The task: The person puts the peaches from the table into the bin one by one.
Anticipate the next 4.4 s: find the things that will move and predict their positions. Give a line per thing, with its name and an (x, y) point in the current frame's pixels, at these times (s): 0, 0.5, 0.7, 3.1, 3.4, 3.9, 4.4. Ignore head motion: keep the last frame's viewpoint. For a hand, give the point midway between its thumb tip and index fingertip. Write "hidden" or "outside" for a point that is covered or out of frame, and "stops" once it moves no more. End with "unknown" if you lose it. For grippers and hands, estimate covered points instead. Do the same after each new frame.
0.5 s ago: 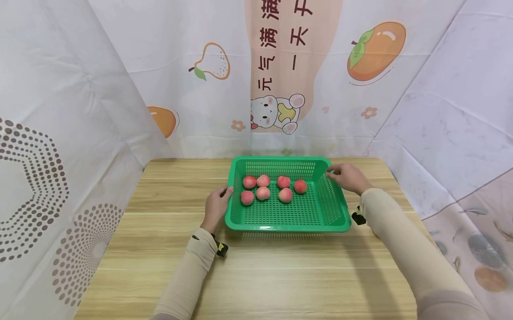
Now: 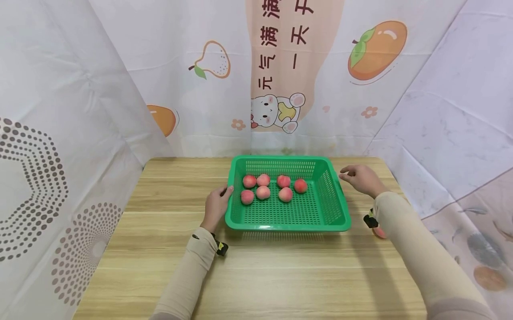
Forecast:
right hand: (345, 175) (358, 178) (365, 181) (391, 223) (386, 228) stops

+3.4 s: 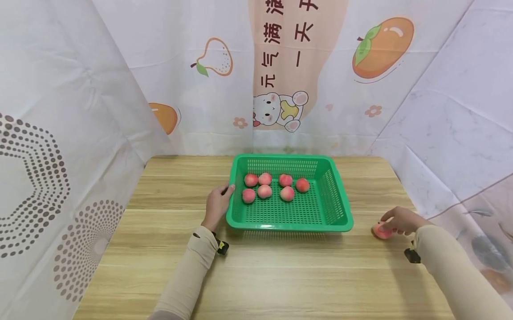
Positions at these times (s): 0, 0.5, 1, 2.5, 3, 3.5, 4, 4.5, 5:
pink-red peach with stem: (382, 230) (381, 231) (382, 230) (384, 198) (386, 191) (384, 182) (375, 175) (366, 169) (352, 168)
right hand: (388, 228) (386, 230) (386, 229) (391, 193) (392, 186) (389, 178) (380, 171) (371, 165) (358, 165)

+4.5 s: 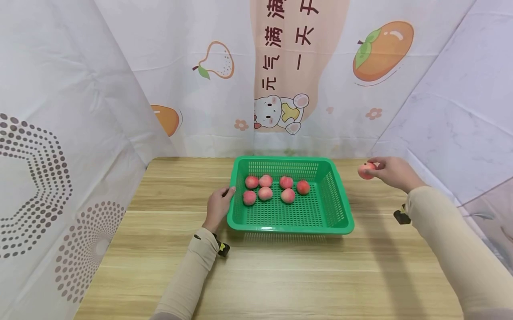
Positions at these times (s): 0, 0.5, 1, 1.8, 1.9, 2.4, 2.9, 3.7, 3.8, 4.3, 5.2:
pink-red peach with stem: (366, 171) (353, 170) (343, 169) (328, 171) (326, 172) (319, 179) (315, 186) (311, 194) (310, 195) stops
right hand: (371, 167) (358, 167) (348, 167) (332, 168) (331, 170) (322, 178) (318, 184) (313, 193) stops

